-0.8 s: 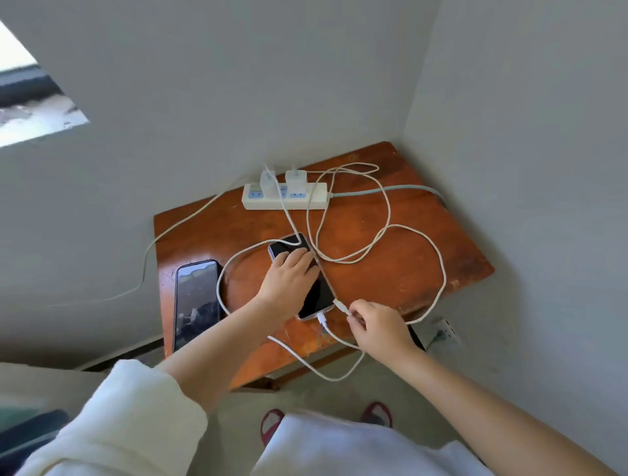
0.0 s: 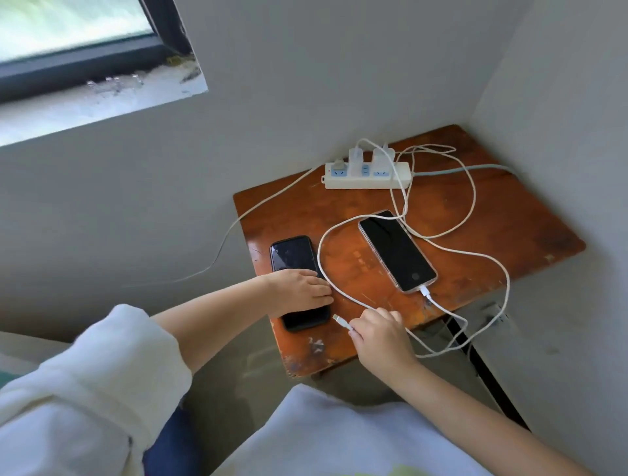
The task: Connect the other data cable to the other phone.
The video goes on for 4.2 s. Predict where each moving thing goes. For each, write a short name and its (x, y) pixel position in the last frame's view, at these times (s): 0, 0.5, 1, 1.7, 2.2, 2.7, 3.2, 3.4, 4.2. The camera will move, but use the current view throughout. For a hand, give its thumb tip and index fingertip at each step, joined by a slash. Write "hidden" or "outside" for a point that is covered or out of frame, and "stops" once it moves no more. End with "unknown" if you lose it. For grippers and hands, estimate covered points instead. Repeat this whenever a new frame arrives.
phone in black case: (299, 283) (293, 302) (295, 305) (299, 307) (299, 308) (298, 297) (305, 283) (306, 283) (302, 287)
white data cable: (342, 322) (345, 319) (345, 327) (351, 324) (347, 326) (337, 333) (324, 332) stops
left hand: (297, 307)/(337, 294) (307, 335)/(339, 290) (313, 334)/(336, 283) (318, 338)/(337, 283) (320, 340)/(337, 283) (309, 329)/(339, 284) (294, 313)/(343, 292) (296, 311)/(344, 291) (335, 301)/(360, 278)
right hand: (352, 342)/(354, 339) (357, 335)/(356, 333) (361, 339)/(358, 333) (366, 334)/(365, 327) (362, 335)/(361, 330) (347, 352)/(345, 346) (378, 308)/(380, 291) (374, 309)/(369, 291) (377, 315)/(372, 294)

